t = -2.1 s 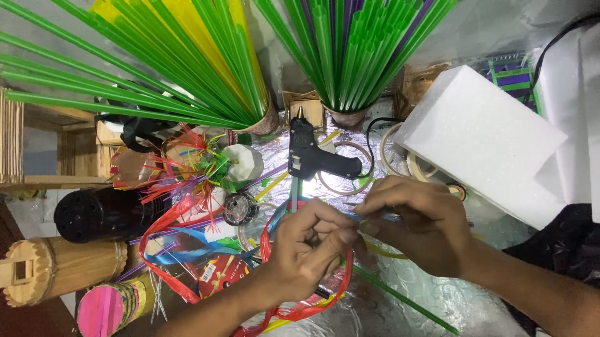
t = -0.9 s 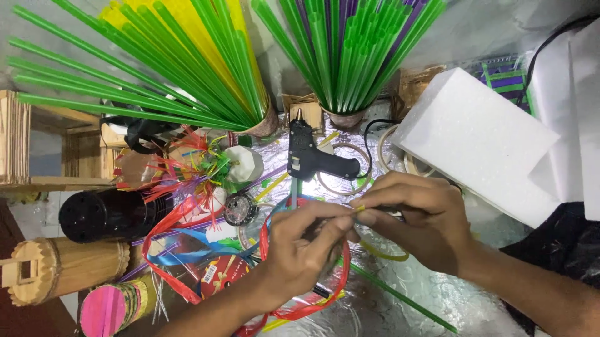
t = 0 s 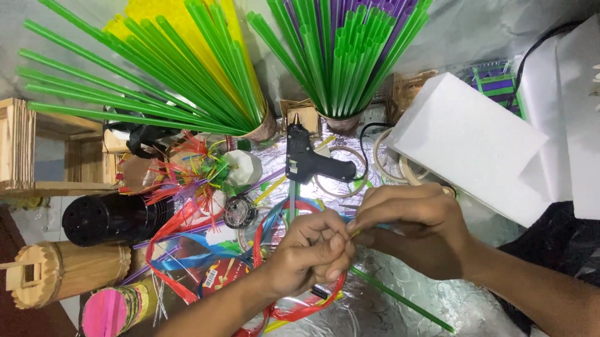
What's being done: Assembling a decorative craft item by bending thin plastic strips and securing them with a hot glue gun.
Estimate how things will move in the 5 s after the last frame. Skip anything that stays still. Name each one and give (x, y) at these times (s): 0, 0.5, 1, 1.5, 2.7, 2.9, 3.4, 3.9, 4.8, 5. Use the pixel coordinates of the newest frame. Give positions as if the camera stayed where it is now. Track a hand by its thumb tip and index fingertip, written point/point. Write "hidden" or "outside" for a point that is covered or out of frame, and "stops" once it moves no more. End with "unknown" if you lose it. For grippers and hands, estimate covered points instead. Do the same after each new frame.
yellow plastic strip: (356, 232) (374, 246) (372, 243) (362, 231) (368, 247) (363, 237) (377, 242) (361, 222) (387, 205) (383, 209)
left hand: (341, 241)/(346, 251) (352, 233)/(353, 229) (346, 234)/(351, 244) (348, 244)/(351, 255) (347, 260)/(340, 272) (351, 250)/(351, 257) (342, 222)/(355, 226) (344, 240)/(348, 253) (354, 234)/(364, 224) (352, 231)/(362, 233)
right hand: (353, 242)/(351, 230) (361, 225)/(359, 218) (358, 233)/(350, 218) (358, 234)/(352, 231) (363, 254)/(356, 246) (362, 241)/(357, 234) (363, 214)/(352, 201) (367, 219)/(356, 220) (364, 211)/(359, 206) (365, 213)/(352, 208)

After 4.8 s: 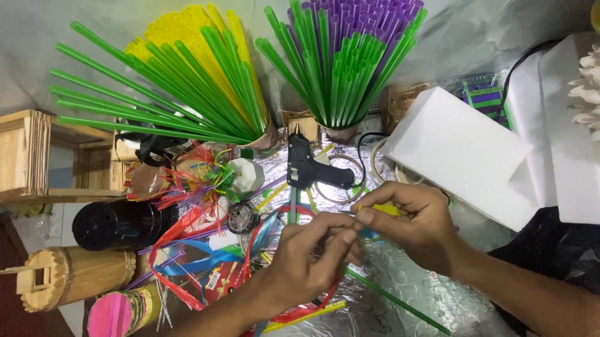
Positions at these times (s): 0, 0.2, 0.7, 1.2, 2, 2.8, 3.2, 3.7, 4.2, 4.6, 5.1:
yellow plastic strip: (382, 210) (379, 213) (383, 230) (379, 234) (379, 234) (352, 252) (376, 233) (371, 233) (370, 225) (343, 226) (355, 267)
thin metal wire: (347, 213) hidden hidden hidden hidden (358, 267) hidden hidden hidden hidden hidden
left hand: (352, 236)/(361, 227) (350, 234)/(359, 236) (344, 233)/(348, 214) (337, 228)/(341, 227) (342, 231)/(344, 223) (340, 232)/(345, 237) (343, 232)/(342, 226) (344, 237)/(345, 242) (337, 233)/(339, 233) (333, 219)/(336, 219) (335, 219)/(337, 218)
right hand: (361, 215)/(357, 210) (363, 217)/(350, 213) (355, 237)/(352, 237) (348, 241)/(349, 239) (351, 241)/(346, 240) (352, 242)/(353, 254) (350, 240)/(347, 242) (353, 242)/(355, 234) (350, 231)/(346, 226) (346, 235)/(349, 223) (349, 232)/(342, 231)

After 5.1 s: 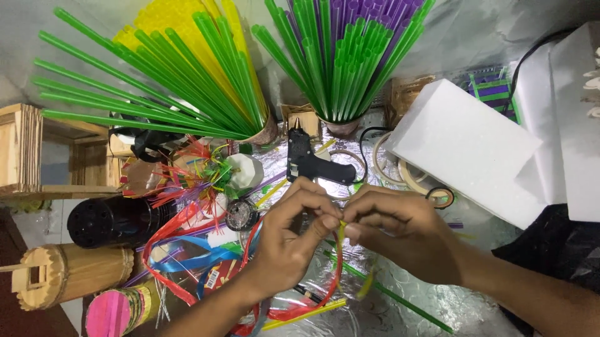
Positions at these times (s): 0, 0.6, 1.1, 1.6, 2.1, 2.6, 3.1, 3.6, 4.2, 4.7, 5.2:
yellow plastic strip: (356, 267) (426, 228) (397, 183) (419, 169) (462, 210) (387, 168) (377, 159) (375, 164) (422, 229) (401, 140) (323, 210)
left hand: (336, 217)/(338, 217) (334, 221)/(336, 217) (329, 221)/(337, 224) (344, 233)/(338, 216) (339, 221)/(339, 214) (344, 229)/(338, 226) (340, 225)/(335, 222) (339, 221)/(339, 229) (341, 233)/(338, 239) (346, 226)/(337, 230) (339, 230)/(342, 236)
right hand: (350, 231)/(343, 230) (351, 229)/(345, 225) (352, 225)/(347, 237) (359, 227)/(353, 237) (369, 228)/(347, 219) (357, 230)/(354, 234) (353, 225)/(358, 233) (365, 231)/(356, 234) (360, 241)/(351, 235) (359, 225)/(369, 226) (364, 233)/(353, 233)

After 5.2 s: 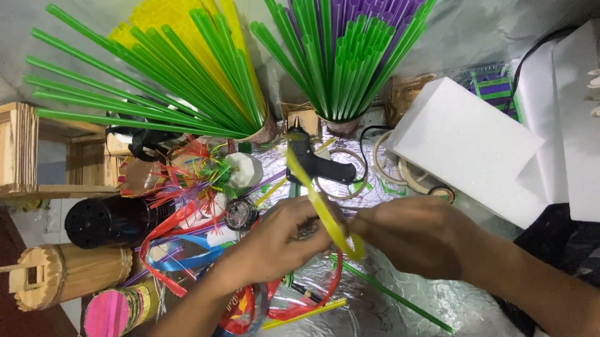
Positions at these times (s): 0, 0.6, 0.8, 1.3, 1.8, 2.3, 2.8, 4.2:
yellow plastic strip: (323, 211) (358, 160) (355, 161) (365, 151) (412, 154) (378, 175) (330, 224) (410, 245)
thin metal wire: hidden hidden hidden hidden hidden (352, 274) (387, 210) (368, 222)
left hand: (339, 231)/(343, 237) (348, 229)/(344, 228) (345, 229)/(345, 227) (348, 238)/(349, 228) (356, 259)/(353, 266) (327, 279)/(334, 278) (318, 231)/(318, 227) (333, 228)/(326, 233)
right hand: (364, 234)/(353, 234) (355, 229)/(375, 236) (353, 229)/(369, 237) (355, 222)/(368, 229) (399, 185)/(392, 177) (384, 193)/(385, 197) (362, 250)/(343, 195) (415, 251)/(404, 260)

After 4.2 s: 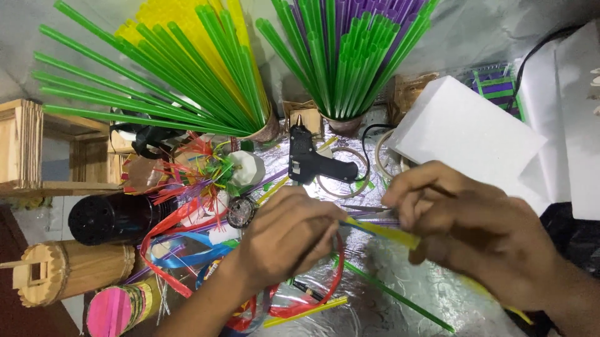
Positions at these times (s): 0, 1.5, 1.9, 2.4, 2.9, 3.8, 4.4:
yellow plastic strip: (412, 243) (365, 268) (457, 154) (365, 175) (358, 226) (376, 291) (359, 280)
thin metal wire: (370, 220) (354, 212) (368, 212) (385, 211) (373, 215) (381, 226) (402, 215)
left hand: (336, 225)/(329, 231) (328, 218)/(322, 218) (354, 250)/(354, 249) (313, 240)/(310, 237) (334, 226)/(332, 225) (339, 230)/(337, 225) (317, 206)/(314, 211)
right hand: (417, 249)/(406, 258) (371, 277)/(374, 272) (408, 222)/(377, 200) (360, 222)/(359, 226) (374, 278)/(367, 268) (405, 217)/(390, 211) (378, 238)/(374, 236)

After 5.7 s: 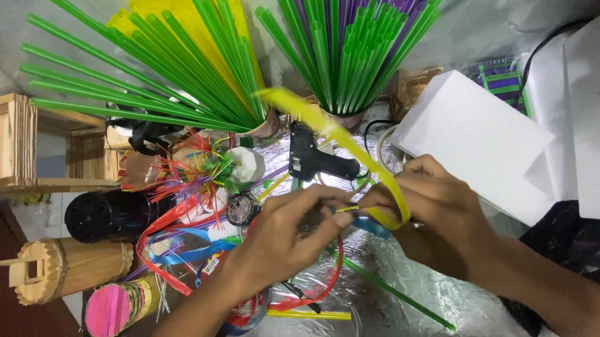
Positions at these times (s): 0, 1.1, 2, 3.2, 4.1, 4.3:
yellow plastic strip: (361, 154) (365, 158) (365, 161) (376, 153) (370, 138) (370, 137)
thin metal wire: (352, 209) (356, 218) (366, 214) (374, 201) (380, 217) (382, 213)
left hand: (341, 215)/(349, 198) (348, 220)/(348, 230) (359, 218)/(356, 224) (367, 209)/(365, 220) (348, 217)/(361, 223) (360, 219)/(362, 221)
right hand: (370, 209)/(367, 207) (370, 220)/(356, 212) (401, 208)/(393, 217) (385, 201)/(383, 201) (389, 215)/(403, 229) (393, 214)/(409, 224)

